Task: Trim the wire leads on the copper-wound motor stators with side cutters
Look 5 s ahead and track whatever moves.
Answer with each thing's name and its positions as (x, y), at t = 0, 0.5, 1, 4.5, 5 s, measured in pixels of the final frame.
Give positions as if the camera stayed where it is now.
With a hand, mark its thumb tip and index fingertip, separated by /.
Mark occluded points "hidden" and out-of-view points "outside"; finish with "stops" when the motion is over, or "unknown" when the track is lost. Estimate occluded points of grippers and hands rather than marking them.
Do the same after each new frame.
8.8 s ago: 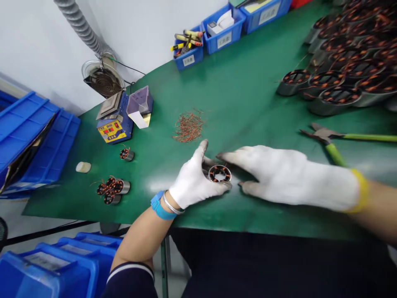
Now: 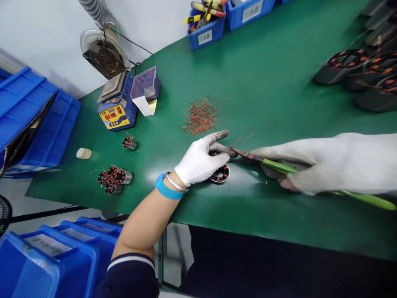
green-handled side cutters: hidden hidden (277, 170) (338, 172) (316, 141)
left hand: (231, 157)/(227, 132) (230, 156)/(227, 133) (206, 137)/(203, 124) (261, 129)/(231, 97) (275, 132)/(241, 89)

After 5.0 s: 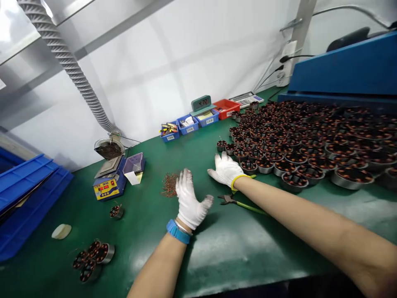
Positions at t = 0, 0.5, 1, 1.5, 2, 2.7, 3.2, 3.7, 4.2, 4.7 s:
large bunch of copper-wound stators: (313, 141) (262, 136) (295, 137) (316, 139) (288, 139) (327, 138) (325, 137) (333, 134) (327, 137) (325, 136)
left hand: (211, 194)/(189, 171) (223, 203)/(199, 173) (208, 192)/(190, 172) (199, 190)/(183, 172) (211, 196)/(192, 174) (271, 266)/(254, 215) (261, 255)/(247, 214) (259, 253)/(246, 214) (266, 252)/(243, 210) (257, 244)/(236, 209)
right hand: (207, 168)/(211, 154) (204, 135)/(212, 130) (186, 164)/(188, 156) (208, 158)/(211, 150) (214, 142)/(221, 136) (246, 175)/(242, 159) (310, 187)/outside (352, 163)/outside (270, 174)/(267, 160) (247, 167)/(247, 157)

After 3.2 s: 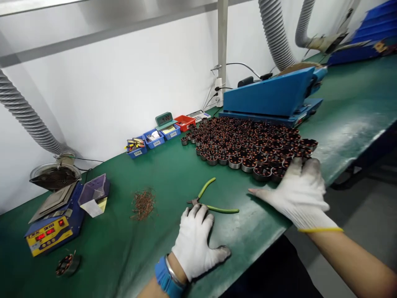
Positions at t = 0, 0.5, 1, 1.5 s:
left hand: (232, 256)/(215, 218) (230, 255)/(214, 219) (234, 252)/(211, 216) (226, 246)/(206, 217)
right hand: (249, 183)/(292, 152) (266, 161)/(306, 135) (224, 177)/(220, 166) (208, 175)/(207, 165)

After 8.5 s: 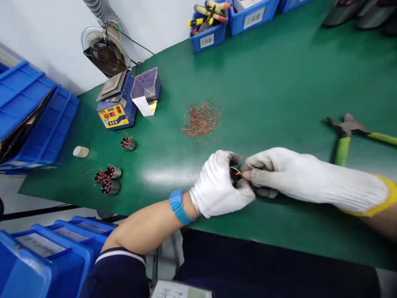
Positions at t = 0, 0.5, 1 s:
copper-wound motor stator: (236, 176) (243, 163) (242, 176)
left hand: (244, 182)/(236, 161) (251, 191)/(246, 155) (257, 186)/(246, 172)

